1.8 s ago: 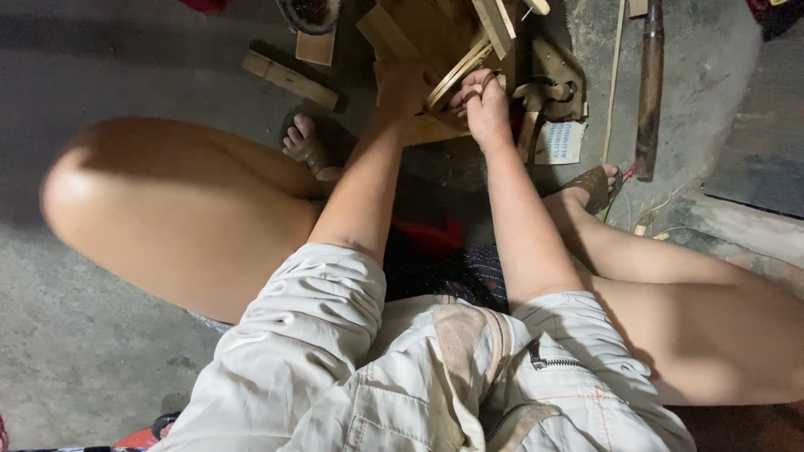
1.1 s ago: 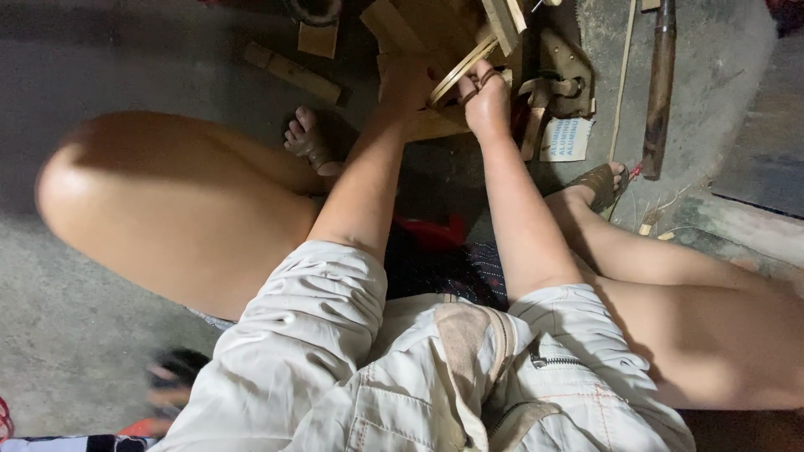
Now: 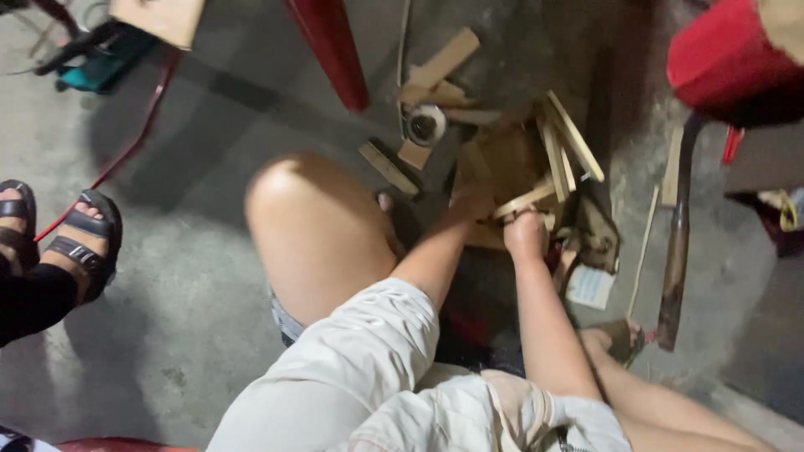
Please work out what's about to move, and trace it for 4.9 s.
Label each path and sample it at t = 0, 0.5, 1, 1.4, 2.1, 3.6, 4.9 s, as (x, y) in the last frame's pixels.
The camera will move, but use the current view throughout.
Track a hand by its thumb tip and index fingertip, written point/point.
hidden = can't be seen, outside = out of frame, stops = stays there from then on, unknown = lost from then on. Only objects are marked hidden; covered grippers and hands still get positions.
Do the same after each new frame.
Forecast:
bamboo hoop with red tie: (525, 201) (532, 194) (534, 199) (533, 199) (518, 189) (509, 202) (526, 207)
left hand: (475, 219)/(480, 205) (500, 208)/(504, 199) (508, 210)/(499, 210) (506, 208)/(495, 212) (497, 207)/(488, 210) (489, 205)/(490, 208) (518, 210)/(519, 209)
right hand: (508, 215)/(513, 220) (521, 201)/(528, 206) (526, 203)/(535, 211) (519, 204)/(530, 206) (516, 201)/(517, 200) (511, 209)/(514, 211) (522, 204)/(522, 205)

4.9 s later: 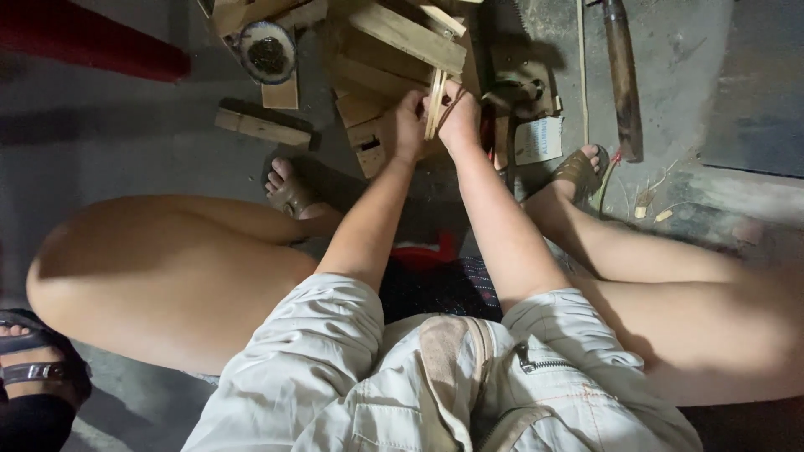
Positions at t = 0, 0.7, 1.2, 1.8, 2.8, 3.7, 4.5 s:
bamboo hoop with red tie: (436, 100) (442, 102) (447, 92) (435, 80) (434, 94) (431, 93) (425, 89)
claw hammer with wooden handle: (501, 132) (501, 132) (501, 132) (501, 132) (501, 132) (502, 126) (469, 114)
left hand: (430, 107)/(431, 104) (436, 105)/(431, 107) (442, 108)/(448, 100) (420, 90)/(434, 97) (429, 98)/(430, 110) (419, 85)/(427, 103) (413, 79)/(424, 97)
right hand: (428, 101)/(429, 101) (437, 96)/(438, 96) (454, 124)/(446, 108) (443, 115)/(442, 109) (438, 99)/(438, 103) (497, 144)/(504, 139) (459, 134)/(474, 141)

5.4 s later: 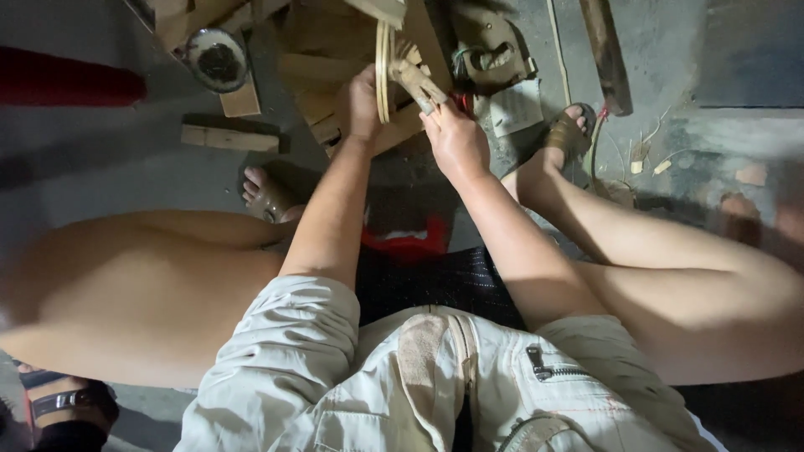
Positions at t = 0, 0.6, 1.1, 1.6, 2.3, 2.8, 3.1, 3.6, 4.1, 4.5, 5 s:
bamboo hoop with red tie: (383, 72) (383, 75) (390, 60) (404, 52) (395, 55) (404, 41) (408, 29) (394, 50) (405, 49) (407, 121) (476, 76)
wooden slat assembly on a hoop: (367, 10) (367, 10) (367, 10) (367, 10) (367, 10) outside outside (301, 5) (306, 1) (285, 15) (197, 11)
claw hammer with wooden handle: (425, 93) (414, 95) (489, 109) (475, 147) hidden hidden hidden hidden (471, 144) stops
left hand: (383, 70)/(392, 90) (379, 71)/(392, 81) (404, 71)/(404, 70) (389, 64)/(408, 68) (278, 20)/(226, 5) outside outside (250, 12)/(251, 5) outside outside outside
right hand: (424, 116)/(436, 116) (415, 116)/(426, 117) (481, 115)/(494, 113) (484, 94)/(494, 89) (389, 68)/(386, 68) (412, 52)/(405, 45) (416, 38)/(407, 28) (430, 33)/(417, 35) (462, 16)/(438, 28) (434, 78)/(441, 59) (575, 11)/(544, 22)

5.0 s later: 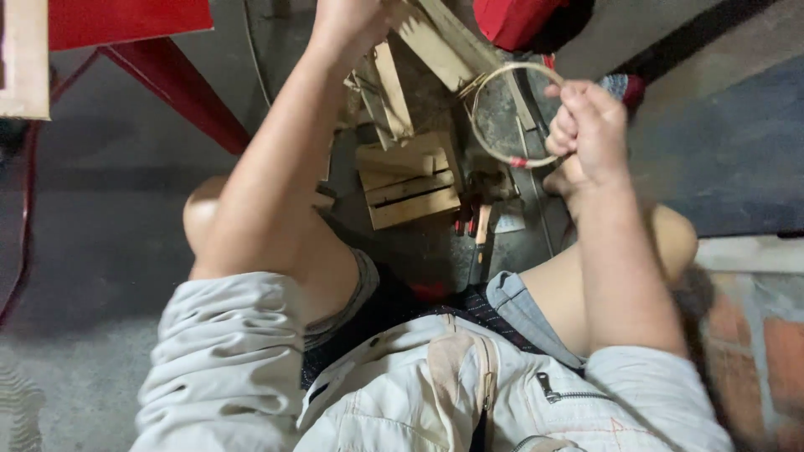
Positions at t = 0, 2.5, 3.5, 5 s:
bamboo hoop with red tie: (519, 116) hidden hidden (441, 55)
wooden slat assembly on a hoop: (421, 56) (387, 57) (462, 66) (464, 112)
left hand: (386, 12)/(395, 6) outside/(382, 0) (452, 61)/(442, 48) (458, 142)/(468, 121)
right hand: (564, 89)/(551, 94) (414, 104)/(417, 99) (466, 72)/(455, 50) (494, 76)/(469, 52)

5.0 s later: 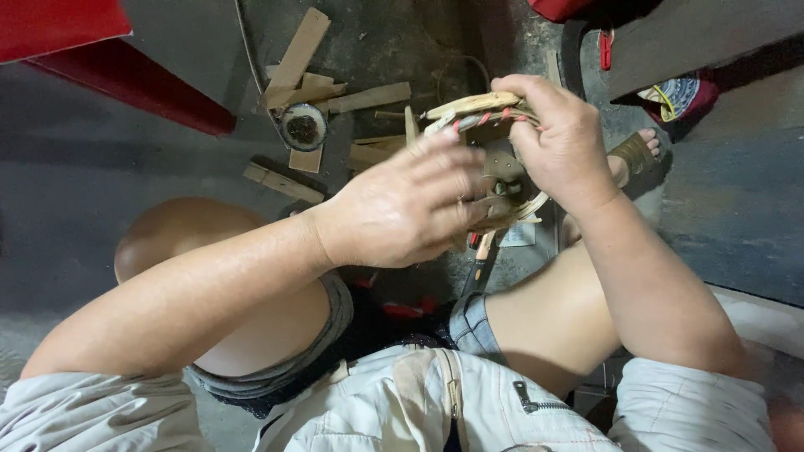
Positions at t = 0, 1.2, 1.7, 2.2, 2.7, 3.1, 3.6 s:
wooden slat assembly on a hoop: (484, 144) (482, 126) (475, 136) (459, 167) (456, 160) (430, 109) (434, 98)
left hand: (462, 218)/(478, 200) (445, 122)/(428, 65) (442, 132)/(451, 78) (439, 145)/(456, 94) (432, 135)/(439, 107) (410, 91)/(402, 82) (408, 75)/(391, 69)
right hand: (527, 120)/(498, 85) (540, 92)/(521, 53) (528, 102)/(491, 59) (487, 127)/(463, 66) (493, 123)/(463, 90) (420, 200)/(428, 119) (463, 151)/(455, 141)

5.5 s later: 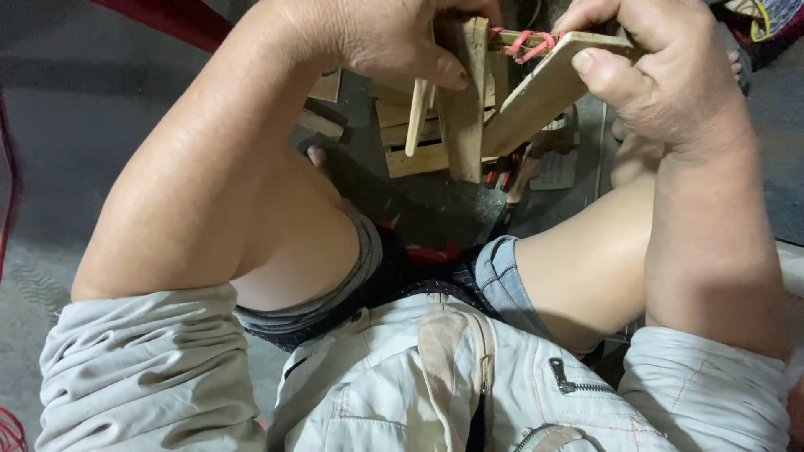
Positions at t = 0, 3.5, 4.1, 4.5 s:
wooden slat assembly on a hoop: (462, 82) hidden hidden outside
flat wooden slat: (546, 90) outside (440, 48) (446, 44)
right hand: (585, 56)/(564, 35) (506, 37)/(518, 13) (493, 68)/(496, 69) (502, 41)/(497, 34)

